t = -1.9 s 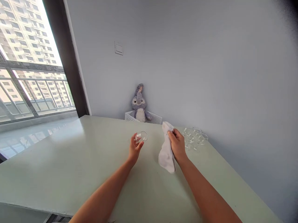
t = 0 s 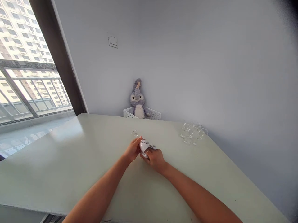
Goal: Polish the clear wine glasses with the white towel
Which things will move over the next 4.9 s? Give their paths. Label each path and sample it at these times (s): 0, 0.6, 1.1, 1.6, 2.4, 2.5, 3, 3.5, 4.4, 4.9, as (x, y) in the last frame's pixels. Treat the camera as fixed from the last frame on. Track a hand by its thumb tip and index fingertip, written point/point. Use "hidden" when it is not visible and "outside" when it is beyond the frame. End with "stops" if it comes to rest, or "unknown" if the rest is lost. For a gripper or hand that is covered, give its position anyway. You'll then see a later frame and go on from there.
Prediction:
white towel: (146, 148) (148, 144) (148, 144) (153, 140) (159, 133) (153, 135) (160, 147) (150, 142) (147, 151) (148, 142)
clear wine glass: (141, 142) (143, 141) (142, 141) (147, 138) (146, 134) (147, 139) (156, 147) (148, 135) (140, 141) (133, 137)
left hand: (141, 137)/(144, 140) (143, 138)/(146, 139) (142, 138)/(145, 139) (143, 139)/(144, 141) (141, 143)/(140, 149) (142, 145)/(141, 150) (150, 152)/(151, 150) (144, 145)/(147, 143) (145, 140)/(144, 139) (135, 134)/(135, 136)
right hand: (142, 154)/(142, 150) (148, 147)/(146, 146) (147, 146)/(145, 145) (150, 146)/(150, 145) (154, 142)/(152, 137) (149, 148)/(145, 142) (158, 133)/(153, 138) (153, 137)/(149, 136) (145, 147)/(145, 147) (147, 150)/(143, 143)

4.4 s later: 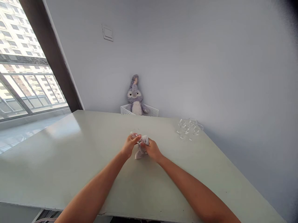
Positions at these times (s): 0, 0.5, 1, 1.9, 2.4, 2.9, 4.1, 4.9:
white towel: (142, 147) (143, 138) (137, 149) (141, 165) (141, 165) (141, 164) (165, 153) (163, 130)
clear wine glass: (136, 137) (129, 134) (128, 130) (152, 133) (193, 135) hidden (191, 136) (191, 136)
left hand: (140, 136)/(140, 135) (130, 130)/(131, 132) (129, 128)/(131, 126) (144, 144)/(143, 130) (147, 150)/(148, 139) (145, 155)/(149, 144) (137, 139)/(138, 134) (143, 160)/(146, 158)
right hand: (141, 143)/(141, 143) (142, 146)/(138, 139) (139, 148)/(139, 148) (149, 142)/(149, 141) (188, 141)/(188, 140) unknown

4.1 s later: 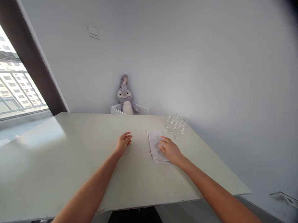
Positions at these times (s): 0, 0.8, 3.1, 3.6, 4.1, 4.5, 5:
white towel: (157, 147) (154, 127) (136, 151) (118, 125) (87, 166) (145, 172) (145, 171)
left hand: (131, 137)/(131, 133) (138, 154)/(140, 152) unknown
right hand: (158, 147)/(157, 144) (148, 132)/(151, 127) (141, 158)/(135, 154) (114, 127)/(115, 124) (97, 184)/(88, 177) (166, 154)/(161, 155) (169, 140)/(169, 133)

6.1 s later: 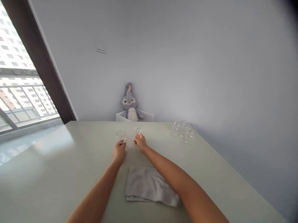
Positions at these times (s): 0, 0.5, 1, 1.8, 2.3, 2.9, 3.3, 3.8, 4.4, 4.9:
clear wine glass: (121, 139) (97, 136) stops
clear wine glass: (138, 132) (111, 132) (111, 132) (111, 132) (111, 132) (111, 132) (111, 132) hidden hidden hidden
clear wine glass: (176, 128) (176, 128) (176, 129) (124, 139) (123, 137) (104, 139) (98, 136) (103, 134) (104, 139) hidden
clear wine glass: hidden hidden (186, 129) (186, 129) (167, 132) (147, 135) (115, 137) (113, 138) (113, 137) (110, 137)
clear wine glass: hidden hidden (190, 133) (190, 133) (190, 133) (190, 133) (190, 133) (190, 133) (165, 136) (127, 138)
left hand: (125, 142)/(125, 141) (105, 140)/(97, 141) (107, 142)/(99, 140) (129, 143)/(124, 140) (127, 143)/(124, 139) (108, 146)/(105, 142) (103, 143)/(94, 137) (105, 143)/(98, 136) (119, 145)/(112, 142) (114, 143)/(113, 141)
right hand: (135, 139)/(135, 134) (131, 143)/(130, 138) (173, 134)/(178, 129) (163, 138)/(167, 133) unknown

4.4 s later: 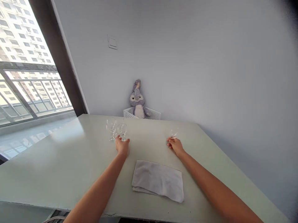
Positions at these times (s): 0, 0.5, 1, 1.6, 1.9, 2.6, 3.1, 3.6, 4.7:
white towel: (158, 180) (158, 180) (158, 180) (153, 174) (146, 144) (196, 140) (179, 152) (160, 144) (146, 167)
clear wine glass: (122, 131) (118, 131) (115, 132) hidden hidden hidden hidden hidden hidden
clear wine glass: (173, 134) (136, 133) (121, 133) (121, 132) (121, 132) (121, 132) (117, 134) (141, 140) (146, 149)
left hand: (127, 139)/(120, 136) (122, 136)/(122, 135) (112, 139)/(113, 134) (116, 136)/(117, 131) (130, 141)/(133, 137) (120, 141)/(118, 141) (115, 134)/(121, 134) (137, 140)/(138, 136) (146, 146)/(149, 147)
right hand: (169, 140)/(168, 139) (134, 141)/(133, 140) (123, 144)/(121, 138) (156, 177)/(147, 170) (146, 143)/(142, 139) (193, 138)/(194, 136) (174, 152)/(172, 148) (163, 138)/(159, 140) (148, 161)/(145, 160)

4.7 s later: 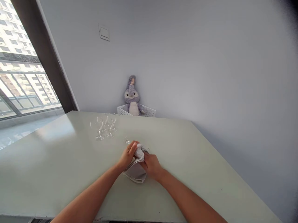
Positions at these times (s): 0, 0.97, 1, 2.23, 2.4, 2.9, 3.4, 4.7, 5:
white towel: (138, 165) (136, 167) (136, 166) (147, 147) (151, 153) (145, 151) (145, 152) (147, 145) (148, 147)
clear wine glass: (135, 148) (134, 150) (134, 150) (144, 147) (149, 153) (147, 147) (154, 140) (133, 143) (140, 150)
left hand: (138, 145)/(141, 145) (137, 144)/(141, 144) (138, 145)/(141, 143) (142, 158)/(145, 157) (143, 158)/(146, 149) (144, 155)/(141, 142) unknown
right hand: (139, 160)/(137, 159) (137, 164)/(136, 163) (139, 161)/(138, 159) (146, 151)/(143, 147) (154, 142)/(153, 148) (154, 142)/(147, 145) (149, 146)/(148, 143) (154, 149)/(149, 138) (149, 150)/(145, 144)

